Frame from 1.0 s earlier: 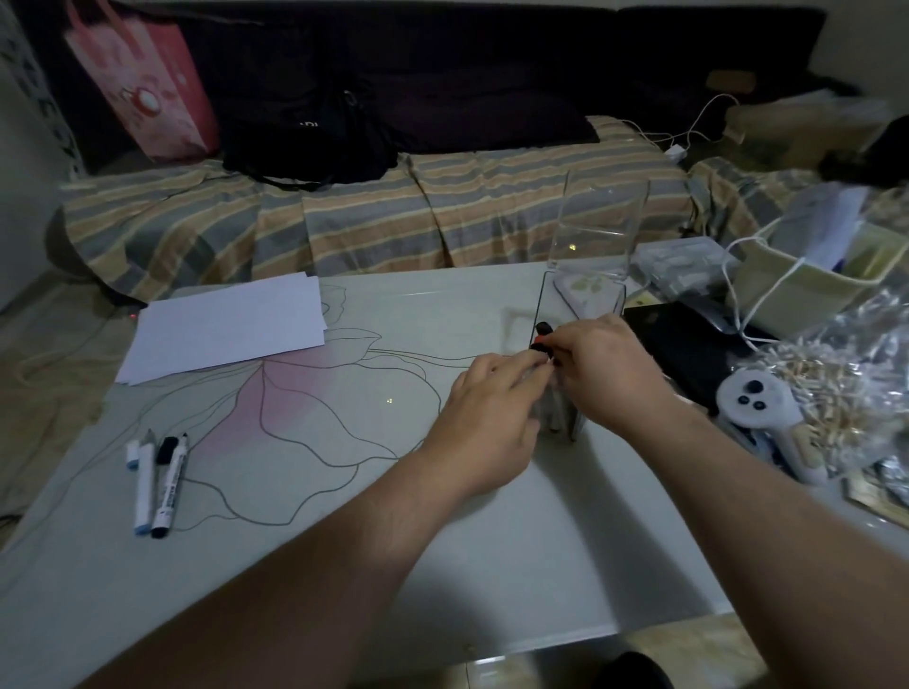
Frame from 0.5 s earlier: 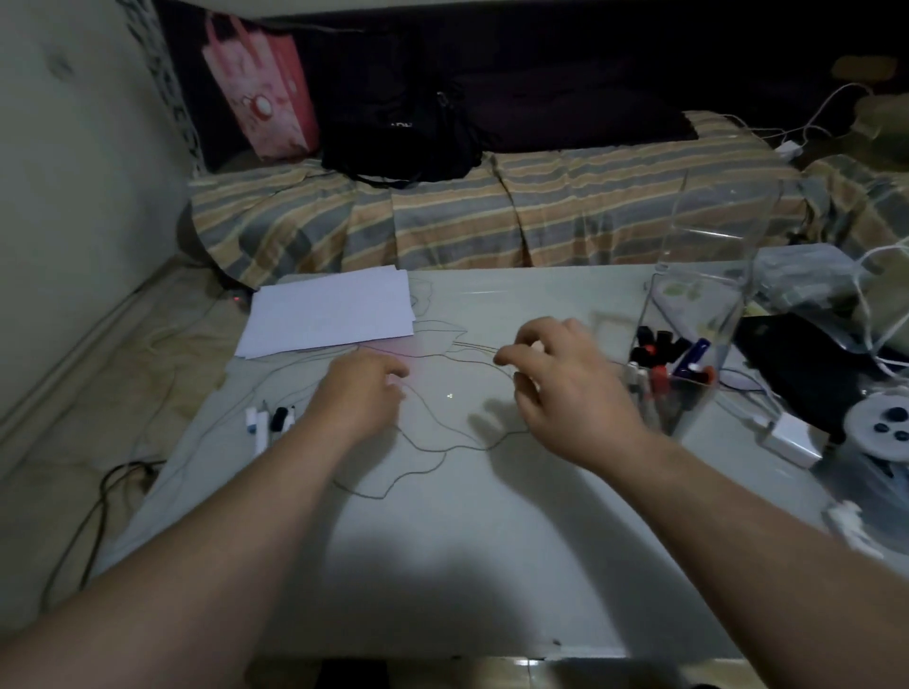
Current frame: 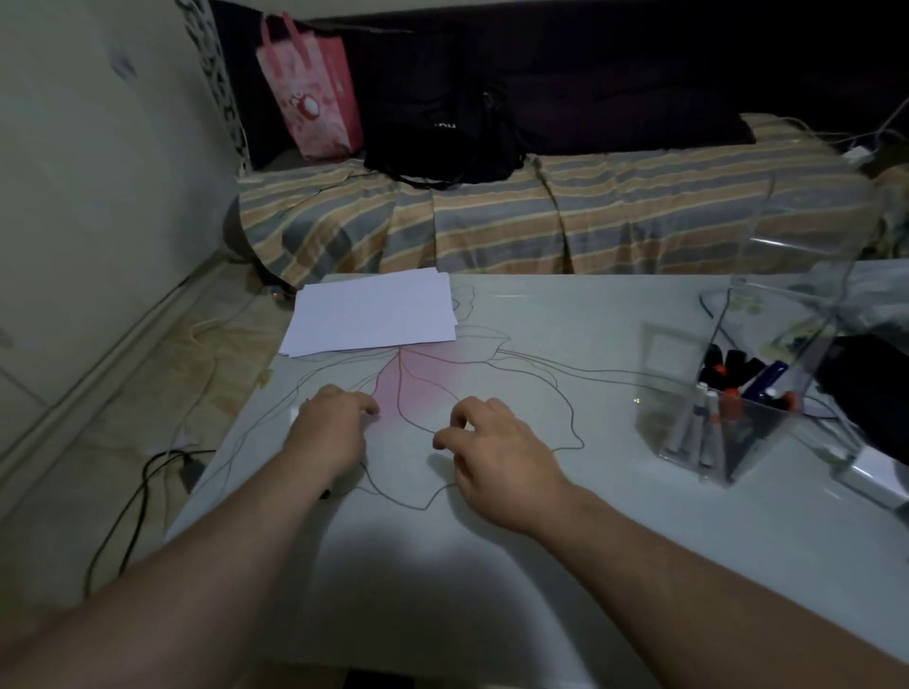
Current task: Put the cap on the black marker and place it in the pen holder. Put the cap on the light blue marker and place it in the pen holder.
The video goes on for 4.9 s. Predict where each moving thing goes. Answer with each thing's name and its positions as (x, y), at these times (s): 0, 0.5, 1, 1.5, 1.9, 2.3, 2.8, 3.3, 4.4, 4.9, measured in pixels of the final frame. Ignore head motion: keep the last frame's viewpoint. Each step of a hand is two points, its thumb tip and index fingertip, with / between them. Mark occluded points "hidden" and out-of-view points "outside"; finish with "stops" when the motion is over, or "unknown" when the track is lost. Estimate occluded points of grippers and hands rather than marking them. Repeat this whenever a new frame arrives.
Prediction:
black marker with white barrel: (325, 493) (414, 482) (502, 470) (548, 432) (574, 380) (566, 394) (613, 409) (903, 350) hidden hidden
black marker cap: hidden hidden hidden (458, 420) (471, 388) (503, 391) (540, 394) (853, 288) hidden hidden
light blue marker with white barrel: (309, 441) (309, 441) (309, 441) (309, 441) (309, 441) (309, 441) (309, 441) (309, 441) (307, 457) (459, 517)
left hand: (357, 422)/(375, 408) (363, 446)/(396, 418) (493, 447)/(503, 435) (455, 431)/(461, 424) (469, 402)/(476, 384) (500, 397)/(510, 380) (546, 403)/(532, 401) (722, 460)/(744, 389) (321, 430)/(311, 422) (482, 451)/(500, 449)
right hand: (461, 453)/(438, 440) (485, 453)/(461, 442) (490, 484)/(489, 469) (506, 477)/(518, 451) (548, 386)/(566, 406) (531, 395)/(542, 395) (550, 410)/(547, 399) (802, 319)/(821, 273) (508, 426)/(481, 406) (488, 495)/(484, 489)

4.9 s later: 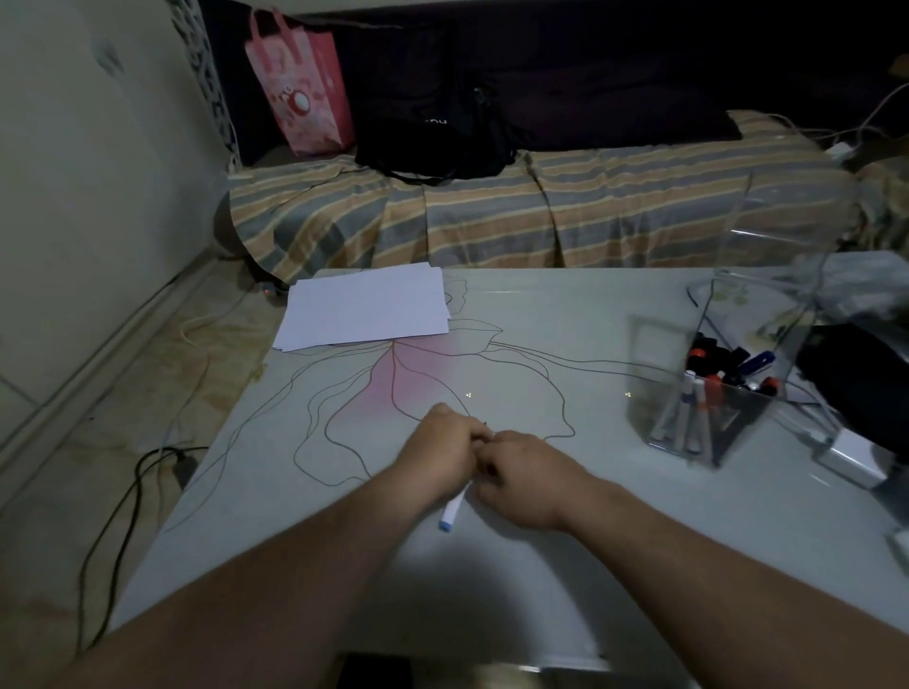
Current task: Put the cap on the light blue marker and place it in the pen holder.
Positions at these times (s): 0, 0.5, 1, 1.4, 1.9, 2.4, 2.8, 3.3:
light blue marker with white barrel: (454, 504) (489, 455) (527, 398) (517, 409) (530, 398) (813, 302) (782, 325) hidden
white and light blue marker cap: hidden (461, 422) (461, 405) (477, 407) (499, 397) (845, 232) (779, 292) hidden
left hand: (476, 441)/(494, 439) (465, 434)/(463, 423) (469, 418)/(473, 404) (484, 422)/(491, 403) (510, 405)/(517, 394) (685, 399)/(693, 353) (718, 431)/(731, 395) (705, 440)/(731, 382)
right hand: (482, 483)/(478, 477) (454, 486)/(469, 472) (544, 406)/(533, 395) (519, 407)/(526, 409) (525, 395)/(536, 396) (790, 290)/(834, 218) (752, 323)/(766, 315) (759, 342)/(758, 352)

